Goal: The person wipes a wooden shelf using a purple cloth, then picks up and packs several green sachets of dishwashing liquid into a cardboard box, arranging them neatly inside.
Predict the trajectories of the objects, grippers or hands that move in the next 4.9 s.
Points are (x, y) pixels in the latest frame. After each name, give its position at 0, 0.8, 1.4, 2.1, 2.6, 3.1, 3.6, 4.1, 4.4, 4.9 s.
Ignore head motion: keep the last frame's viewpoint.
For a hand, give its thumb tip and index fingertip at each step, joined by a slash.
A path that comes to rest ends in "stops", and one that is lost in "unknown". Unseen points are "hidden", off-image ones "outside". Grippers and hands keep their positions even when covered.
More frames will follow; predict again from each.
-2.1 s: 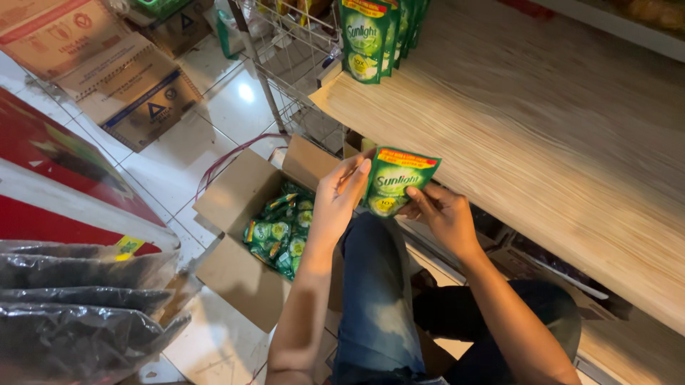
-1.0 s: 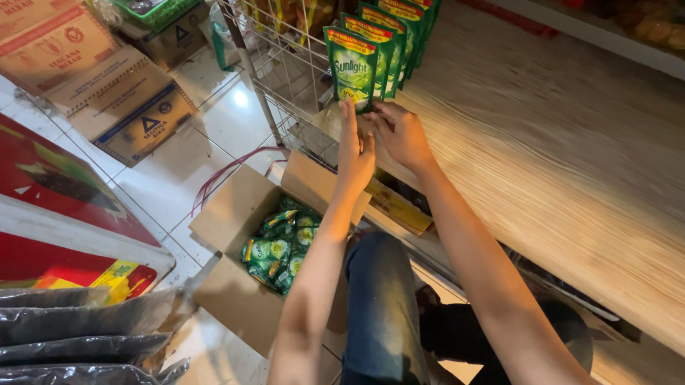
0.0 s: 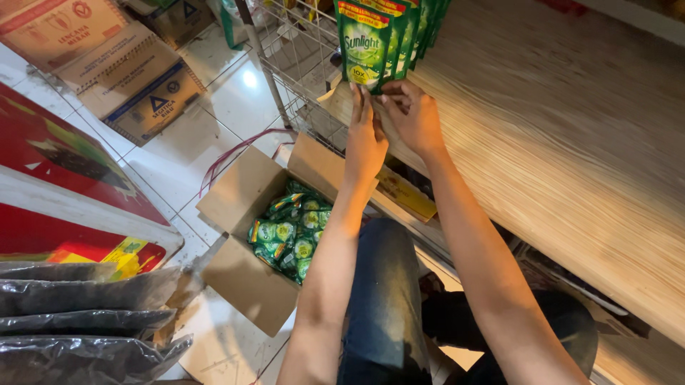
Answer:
green Sunlight sachet: (363, 46) (363, 44) (363, 46) (366, 77) hidden hidden hidden hidden hidden hidden
left hand: (372, 118)/(364, 83) (373, 123)/(365, 89) (374, 121)/(367, 86) (332, 230)/(318, 210) (320, 273)/(314, 258) (321, 275)/(320, 269) (323, 271)/(321, 269) (319, 239)/(315, 217) (303, 245)/(301, 231) (326, 251)/(327, 246)
right hand: (383, 98)/(385, 89) (381, 97)/(379, 86) (381, 96)/(379, 86) (376, 112)/(375, 105) (327, 227)/(322, 209) (342, 242)/(340, 228) (343, 230)/(341, 213) (351, 226)/(358, 203) (339, 224)/(339, 209) (340, 229)/(337, 223)

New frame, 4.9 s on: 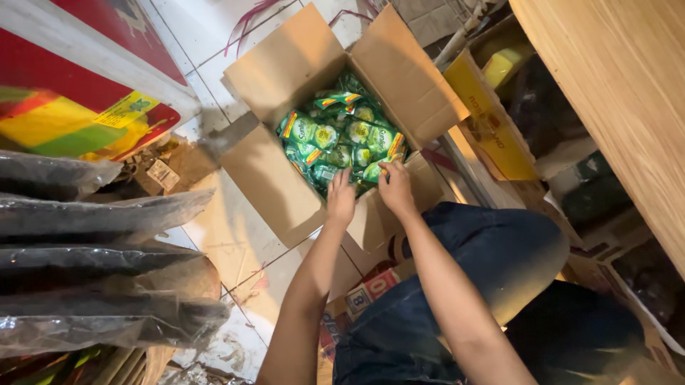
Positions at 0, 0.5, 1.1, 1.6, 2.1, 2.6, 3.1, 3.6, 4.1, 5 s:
green Sunlight sachet: (375, 171) (378, 169) (390, 162) (394, 158) (372, 165) (369, 174) (392, 155) (405, 154) (402, 152) (379, 144)
green Sunlight sachet: (326, 176) (333, 180) (347, 181) (346, 180) (350, 183) (356, 185) (375, 178) (380, 174) (377, 171) (365, 171)
green Sunlight sachet: (375, 137) (375, 137) (375, 137) (375, 137) (375, 137) (375, 137) (375, 137) (375, 142) (372, 143) (335, 148)
left hand: (354, 190)/(356, 184) (339, 203)/(342, 194) (344, 162)/(341, 143) (349, 184)/(353, 171) (354, 175)/(352, 173) (363, 176)/(359, 173) (378, 168)/(375, 160) (365, 138)/(382, 118) (370, 138)/(368, 131) (324, 154)/(316, 138)
right hand: (381, 172)/(380, 164) (376, 181)/(378, 166) (391, 166)/(399, 167) (395, 163)/(403, 164) (378, 169)/(388, 146) (372, 172)/(379, 169) (394, 168)/(403, 157) (402, 170)/(415, 161) (400, 167)/(410, 157) (389, 162)/(390, 144)

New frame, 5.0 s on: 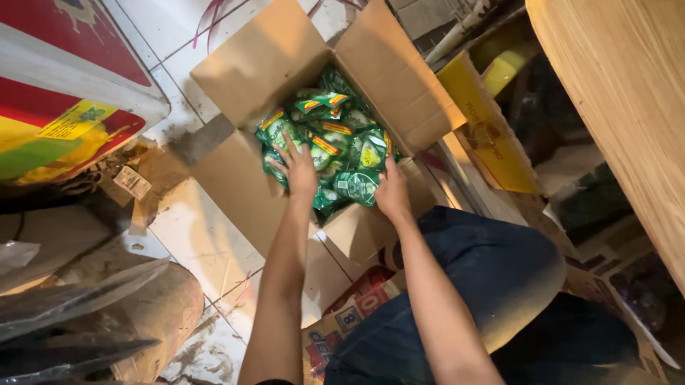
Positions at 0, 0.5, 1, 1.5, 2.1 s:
green Sunlight sachet: (371, 153) (369, 149) (347, 155) hidden hidden
green Sunlight sachet: (323, 153) (324, 143) (321, 184) (329, 189) (335, 188)
green Sunlight sachet: (320, 104) (320, 104) (320, 104) (323, 114) (330, 123)
left hand: (311, 162)/(304, 146) (309, 158)/(307, 129) (329, 199)/(312, 168) (335, 203)/(317, 173) (338, 205)/(322, 175)
right hand: (382, 176)/(383, 157) (381, 173)/(383, 154) (374, 163)/(361, 147) (353, 136)/(323, 106) (355, 143)/(341, 137)

